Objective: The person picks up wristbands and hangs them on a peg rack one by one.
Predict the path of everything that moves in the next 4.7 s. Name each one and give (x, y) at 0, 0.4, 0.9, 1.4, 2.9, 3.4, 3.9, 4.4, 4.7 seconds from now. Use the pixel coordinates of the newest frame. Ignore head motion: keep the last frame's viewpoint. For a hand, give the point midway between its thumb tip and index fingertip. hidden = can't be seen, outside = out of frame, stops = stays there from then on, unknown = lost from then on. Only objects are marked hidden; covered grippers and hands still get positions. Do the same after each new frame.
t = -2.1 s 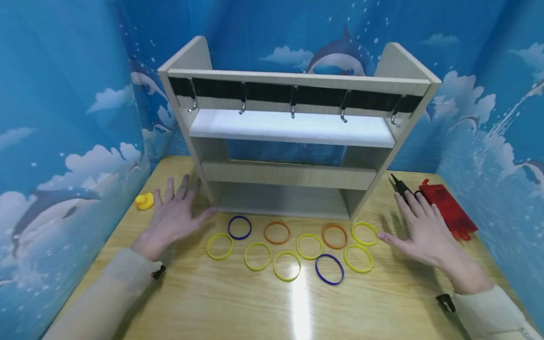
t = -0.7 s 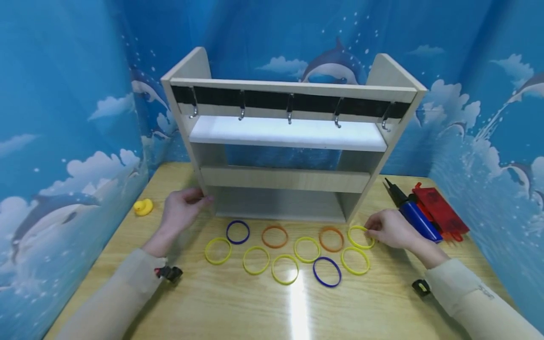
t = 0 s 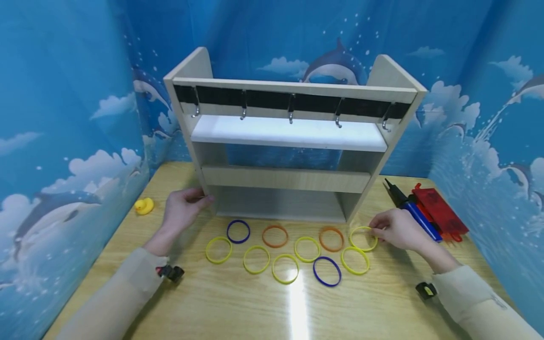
yellow wristband: (363, 239) (361, 237) (340, 233) (318, 224) (250, 167) (229, 149) (211, 123) (206, 123) (204, 130)
right hand: (369, 232) (367, 230) (348, 227) (329, 219) (266, 167) (247, 152) (230, 133) (224, 132) (220, 139)

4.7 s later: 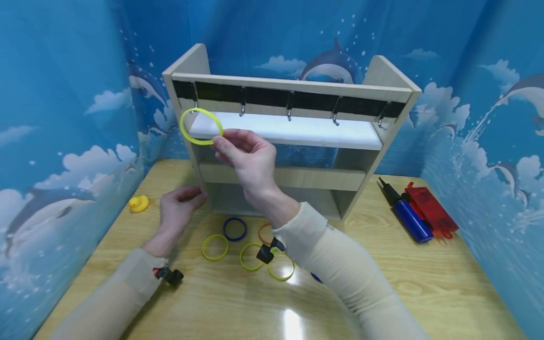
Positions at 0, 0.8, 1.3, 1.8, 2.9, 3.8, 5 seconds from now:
right hand: (218, 136) (214, 138) (210, 140) (210, 142) (334, 232) (347, 247) (350, 246)

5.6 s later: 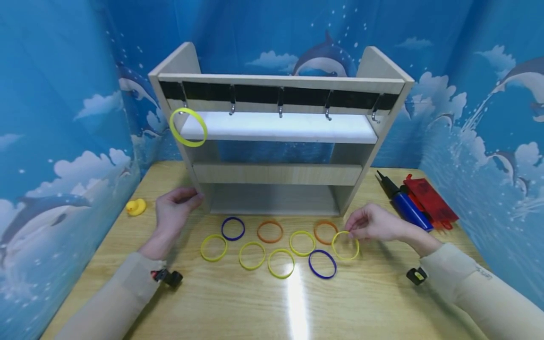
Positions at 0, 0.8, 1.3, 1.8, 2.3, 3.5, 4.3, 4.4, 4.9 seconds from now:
yellow wristband: (345, 246) (321, 242) (300, 238) (283, 222) (268, 202) (222, 149) (189, 123) (191, 125) (187, 128)
right hand: (348, 236) (327, 231) (309, 227) (295, 214) (284, 198) (242, 152) (207, 126) (207, 128) (201, 134)

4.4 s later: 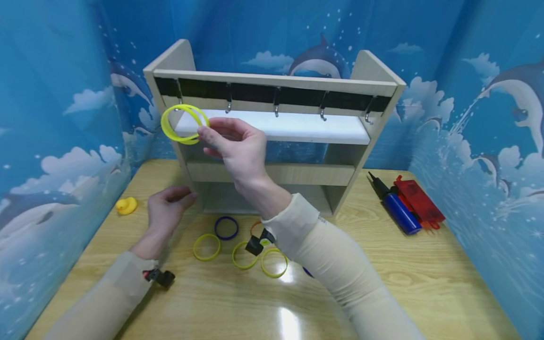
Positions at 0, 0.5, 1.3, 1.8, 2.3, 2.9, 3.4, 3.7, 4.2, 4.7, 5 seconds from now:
right hand: (202, 126) (196, 132) (202, 135) (260, 182) (322, 222) (328, 228) (326, 229) (328, 229) (329, 229) (332, 226) (332, 222)

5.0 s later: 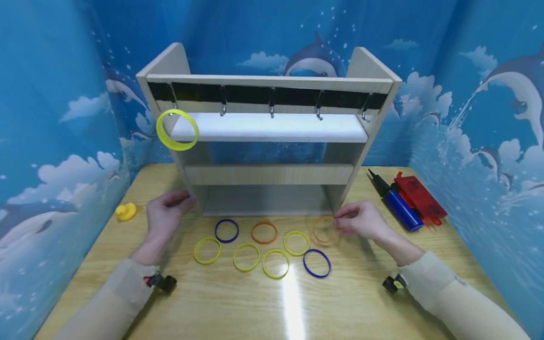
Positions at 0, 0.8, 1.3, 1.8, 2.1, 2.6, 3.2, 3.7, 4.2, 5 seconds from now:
orange wristband: (326, 230) (319, 217) (307, 213) (287, 200) (274, 188) (254, 154) (237, 118) (237, 126) (229, 131) (228, 128)
right hand: (333, 222) (330, 211) (318, 208) (301, 197) (290, 186) (273, 155) (256, 130) (251, 140) (238, 150) (236, 146)

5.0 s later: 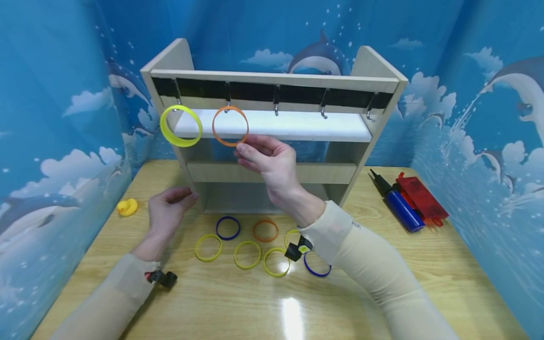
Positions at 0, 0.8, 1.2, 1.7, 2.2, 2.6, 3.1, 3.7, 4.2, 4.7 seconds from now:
right hand: (240, 143) (266, 175) (303, 223) (318, 246) (318, 252) (318, 253) (320, 252) (321, 256) (323, 254) (324, 250)

